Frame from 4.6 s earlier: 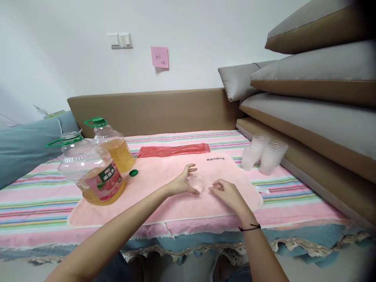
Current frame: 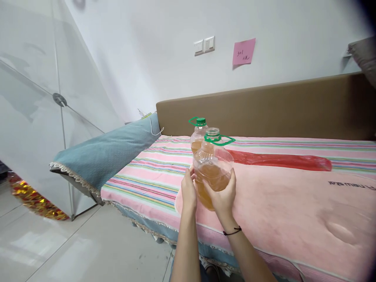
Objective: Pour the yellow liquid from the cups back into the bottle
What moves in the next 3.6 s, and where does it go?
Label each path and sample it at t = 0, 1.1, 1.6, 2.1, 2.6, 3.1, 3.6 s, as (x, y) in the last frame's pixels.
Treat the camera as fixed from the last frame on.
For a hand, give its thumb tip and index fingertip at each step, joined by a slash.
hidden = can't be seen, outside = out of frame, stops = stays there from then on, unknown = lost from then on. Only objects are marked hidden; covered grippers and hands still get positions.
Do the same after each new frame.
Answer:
large uncapped plastic bottle: (213, 170) hidden hidden hidden hidden hidden outside

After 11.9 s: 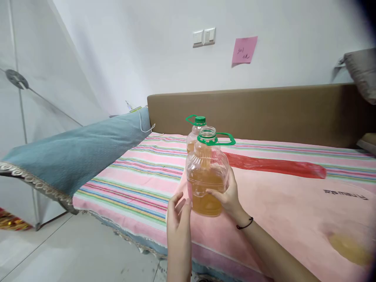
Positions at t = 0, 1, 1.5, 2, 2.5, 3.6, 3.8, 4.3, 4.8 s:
clear plastic cup: (348, 244) (348, 244) (348, 244) (348, 244) (348, 244) (358, 180) (358, 176) (354, 172) outside
large uncapped plastic bottle: (207, 175) (196, 168) stops
right hand: (204, 188)/(220, 159) outside unknown

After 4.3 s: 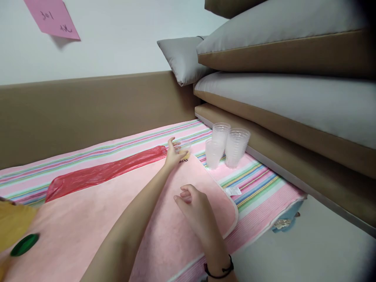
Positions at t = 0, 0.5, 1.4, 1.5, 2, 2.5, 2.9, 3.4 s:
clear plastic cup: hidden hidden (212, 141) (212, 138) (143, 175) (146, 235) (153, 237) (153, 237)
left hand: (187, 152)/(176, 138) (194, 144)/(185, 130) (220, 139)/(201, 118) (218, 135)/(199, 115) (156, 187)/(138, 158) (134, 272)/(120, 222) outside/(77, 257) outside
right hand: (177, 197)/(179, 189) (180, 197)/(180, 189) (177, 199)/(177, 192) (177, 199)/(178, 192) (182, 197)/(184, 192) (171, 206)/(174, 200) (171, 211)/(175, 204) (177, 221)/(185, 205)

